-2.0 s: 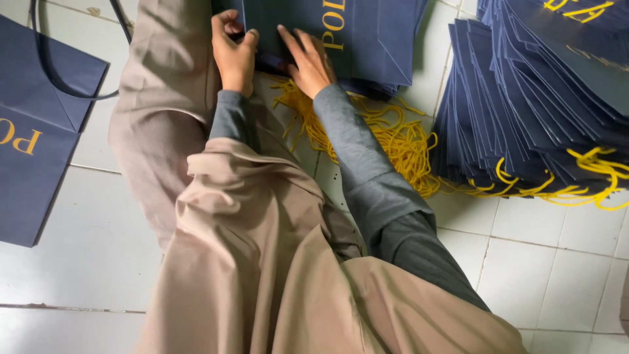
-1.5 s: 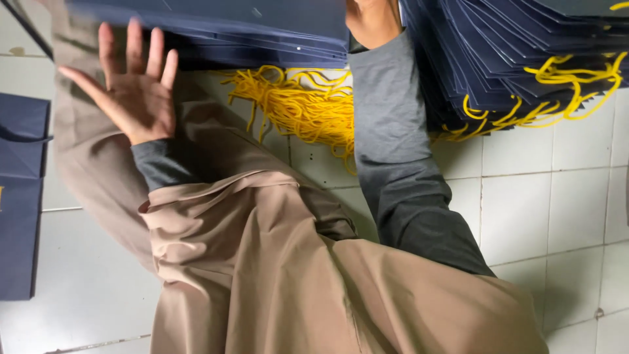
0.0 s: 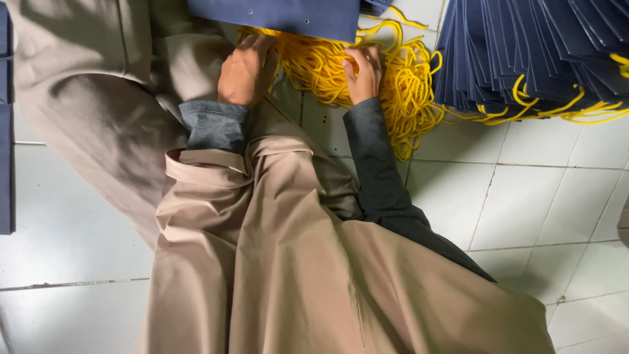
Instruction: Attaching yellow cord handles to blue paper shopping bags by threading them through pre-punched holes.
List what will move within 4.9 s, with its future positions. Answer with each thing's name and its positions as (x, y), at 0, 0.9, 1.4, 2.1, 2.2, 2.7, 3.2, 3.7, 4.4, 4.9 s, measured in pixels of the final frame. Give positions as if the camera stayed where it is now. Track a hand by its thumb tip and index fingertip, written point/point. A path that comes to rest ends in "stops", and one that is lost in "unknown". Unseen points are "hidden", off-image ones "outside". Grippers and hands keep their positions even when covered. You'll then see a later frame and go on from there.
navy POLO paper bag: (280, 16) (280, 16) (280, 16) outside outside outside outside stops
yellow handle cord: hidden (304, 39) (296, 88) outside outside (273, 7) outside (261, 11) (265, 12) (267, 13)
left hand: (273, 56)/(274, 39) (193, 21)/(194, 19) (283, 69)/(283, 66) (251, 40)/(249, 22) (245, 33)/(249, 21) (246, 13)/(242, 18) (244, 20)/(243, 7) (243, 22)/(243, 12) (246, 28)/(248, 18) (247, 26)/(242, 18)
right hand: (346, 63)/(347, 51) (411, 64)/(414, 53) (295, 83)/(298, 73) (263, 19)/(259, 6) (268, 15)/(262, 8) (282, 13)/outside (259, 6)/outside (250, 15)/(242, 4) (245, 5)/(251, 12) (269, 39)/(252, 0)

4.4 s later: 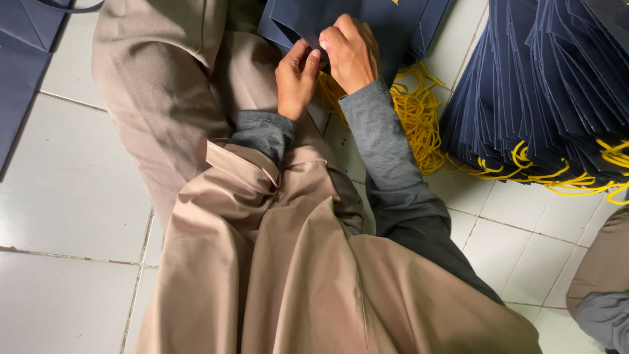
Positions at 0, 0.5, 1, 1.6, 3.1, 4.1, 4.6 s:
navy POLO paper bag: (349, 22) (347, 21) (354, 20) (341, 29) (339, 27) (348, 22) (348, 34)
yellow handle cord: (340, 47) (341, 48) (343, 36) (348, 57) (351, 13) (331, 27) (326, 39)
left hand: (317, 54)/(320, 47) (315, 53)/(312, 45) (321, 69)/(318, 51) (330, 57)/(324, 37) (332, 57)/(331, 36) (329, 139)/(341, 139) (331, 84)/(332, 84)
right hand: (325, 37)/(328, 44) (334, 69)/(332, 34) (338, 51)/(343, 44) (402, 79)/(408, 77) (352, 57)/(349, 56) (360, 53)/(366, 53) (347, 98)/(348, 89)

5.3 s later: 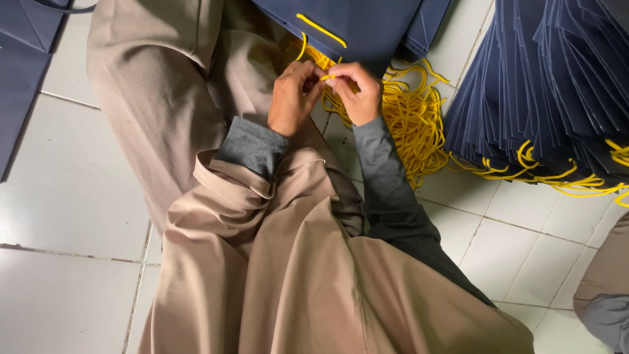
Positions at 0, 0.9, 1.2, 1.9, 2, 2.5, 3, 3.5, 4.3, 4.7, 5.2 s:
navy POLO paper bag: (344, 25) (344, 25) (344, 25) (344, 25) (344, 25) (344, 25) (344, 25) (344, 25) (347, 12) (351, 20) (359, 31)
yellow handle cord: (323, 31) (320, 30) (323, 29) (324, 28) (325, 29) (330, 27) (327, 31) (328, 29) outside (318, 13) (343, 21)
left hand: (322, 87)/(320, 78) (320, 69)/(317, 65) (327, 72)/(325, 64) (320, 70)/(318, 69) (323, 73)/(321, 69) (325, 81)/(325, 69) (329, 75)/(327, 66) (309, 49)/(304, 38) (309, 26)/outside (311, 38)/(309, 36) (316, 62)/(316, 57)
right hand: (328, 81)/(334, 75) (330, 71)/(327, 65) (332, 70)/(333, 65) (339, 68)/(341, 66) (340, 68)/(339, 65) (350, 63)/(350, 62) (339, 71)/(338, 60) (349, 62)/(351, 61) (382, 0)/outside (369, 11)/(382, 5) (322, 86)/(327, 74)

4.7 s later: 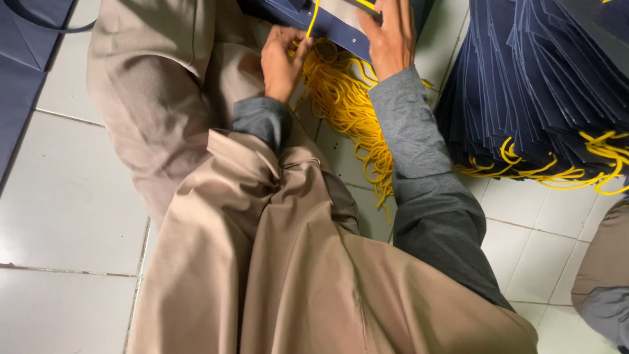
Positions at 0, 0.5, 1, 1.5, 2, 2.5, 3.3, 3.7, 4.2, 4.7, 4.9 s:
navy POLO paper bag: (346, 20) (354, 30) (354, 30) (354, 30) (354, 30) (354, 30) (354, 30) (354, 30) (356, 21) (335, 28) (349, 29)
yellow handle cord: (314, 18) (338, 25) (348, 36) (346, 42) (347, 44) (348, 45) (348, 45) (335, 42) (350, 31) (381, 48) (383, 46)
left hand: (309, 42)/(306, 40) (313, 63)/(313, 59) (312, 64)/(314, 55) (306, 61)/(308, 54) (309, 61)/(310, 55) (309, 58)/(307, 55) (313, 69)/(312, 58) (312, 74)/(312, 57) (321, 64)/(318, 53) (357, 51)/(341, 31) (331, 54)/(338, 45)
right hand: (362, 14)/(374, 8) (320, 87)/(324, 75) (324, 58)/(323, 55) (314, 54)/(314, 46) (319, 61)/(319, 54) (318, 64)/(321, 54) (327, 63)/(323, 59) (331, 54)/(329, 51) (366, 53)/(367, 34) (392, 14)/outside (414, 9)/outside

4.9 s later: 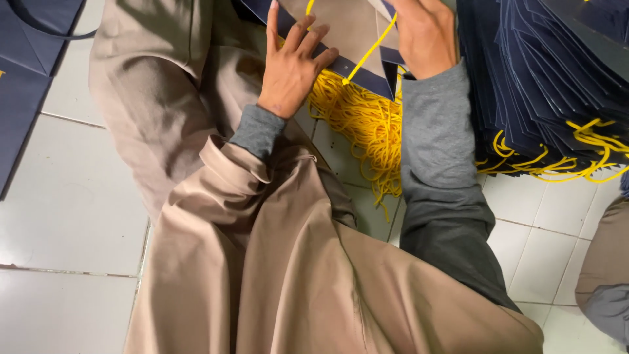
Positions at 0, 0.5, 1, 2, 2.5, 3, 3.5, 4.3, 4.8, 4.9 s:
navy POLO paper bag: (339, 29) (339, 29) (350, 38) (355, 61) (357, 65) (351, 25) (339, 57) (339, 57) (333, 55) (329, 55)
yellow handle cord: (374, 45) (386, 42) (390, 28) (347, 117) (355, 117) hidden hidden hidden hidden hidden
yellow handle cord: hidden hidden hidden hidden hidden hidden hidden (413, 93) (465, 125) (423, 107)
left hand: (325, 56)/(331, 47) (325, 68)/(336, 61) (346, 85)/(356, 74) (291, 80)/(268, 48) (307, 86)/(301, 44) unknown
right hand: (401, 10)/outside (400, 0)/outside outside (368, 128)/(366, 108) (401, 135)/(398, 123) (310, 62)/(296, 61) (348, 144)/(342, 136) (417, 103)/(419, 96) (466, 128)/(472, 127) (420, 110)/(423, 103)

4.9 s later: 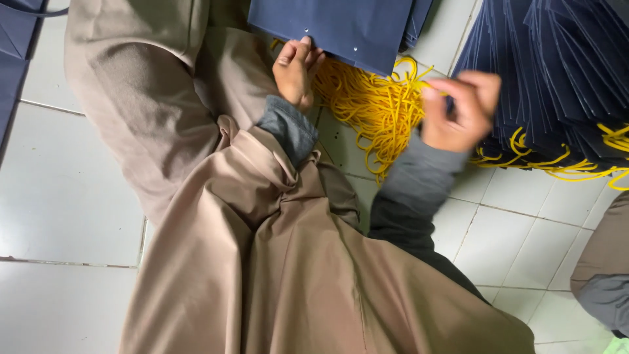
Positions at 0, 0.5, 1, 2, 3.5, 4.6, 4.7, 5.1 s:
navy POLO paper bag: (331, 27) (320, 16) (321, 13) (318, 10) (327, 8) (321, 22) stops
yellow handle cord: (432, 88) (304, 38) (306, 35) (318, 57) (316, 34) (331, 12) (333, 12) (322, 11)
left hand: (305, 42)/(307, 51) (296, 50)/(301, 48) (296, 48)/(300, 36) (290, 38)/(293, 31) (307, 39)/(307, 41) (321, 51)/(313, 27) stops
right hand: (429, 92)/(433, 84) (309, 42)/(307, 34) (301, 36)/(298, 30) (298, 33)/(300, 28) (320, 44)/(311, 5) (346, 48)/(343, 40) (341, 49)/(340, 43) (336, 46)/(338, 49)

